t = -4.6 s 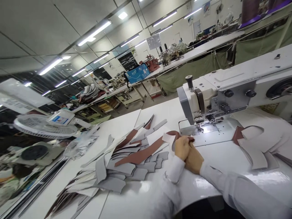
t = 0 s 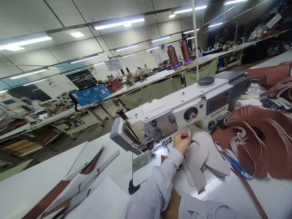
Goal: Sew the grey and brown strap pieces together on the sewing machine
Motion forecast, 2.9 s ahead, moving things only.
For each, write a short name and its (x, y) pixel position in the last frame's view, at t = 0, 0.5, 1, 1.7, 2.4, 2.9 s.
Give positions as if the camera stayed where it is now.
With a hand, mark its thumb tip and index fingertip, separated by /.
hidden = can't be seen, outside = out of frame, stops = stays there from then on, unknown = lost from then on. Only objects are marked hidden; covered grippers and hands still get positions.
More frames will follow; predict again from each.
short curved brown and grey piece: (187, 135) (189, 133) (159, 158) (101, 207) (106, 202) (113, 186)
left hand: (189, 143)/(189, 136) (195, 141)/(197, 140) (172, 210)/(177, 197) (143, 177)/(148, 177) (144, 176)/(149, 175) (148, 167)/(153, 164)

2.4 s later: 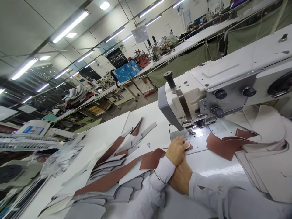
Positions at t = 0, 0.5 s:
short curved brown and grey piece: (153, 159) (156, 149)
left hand: (183, 148)/(188, 149) (188, 142)/(191, 140)
right hand: (165, 175)/(159, 162) (170, 160)/(167, 156)

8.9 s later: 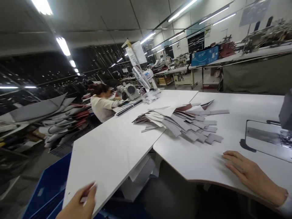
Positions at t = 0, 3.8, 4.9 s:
long brown strap with grey panel: (168, 113) (211, 128) (201, 119)
short curved brown and grey piece: hidden outside (227, 139)
left hand: (97, 185)/(96, 186) (216, 111)/(220, 108) (264, 142)/(268, 150)
right hand: (229, 167)/(222, 157) (233, 157)/(238, 142) (230, 150)/(232, 142)

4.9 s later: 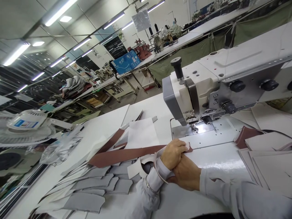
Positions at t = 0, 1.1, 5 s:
short curved brown and grey piece: (159, 167) (169, 150) hidden
left hand: (184, 148)/(189, 153) (188, 139)/(195, 139) unknown
right hand: (165, 180)/(168, 160) (174, 159)/(177, 150) unknown

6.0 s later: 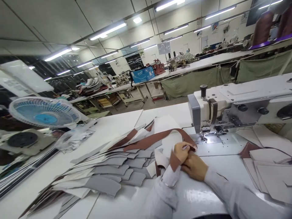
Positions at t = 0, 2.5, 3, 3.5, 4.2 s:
short curved brown and grey piece: (156, 165) (156, 165) (160, 173) (163, 182) outside

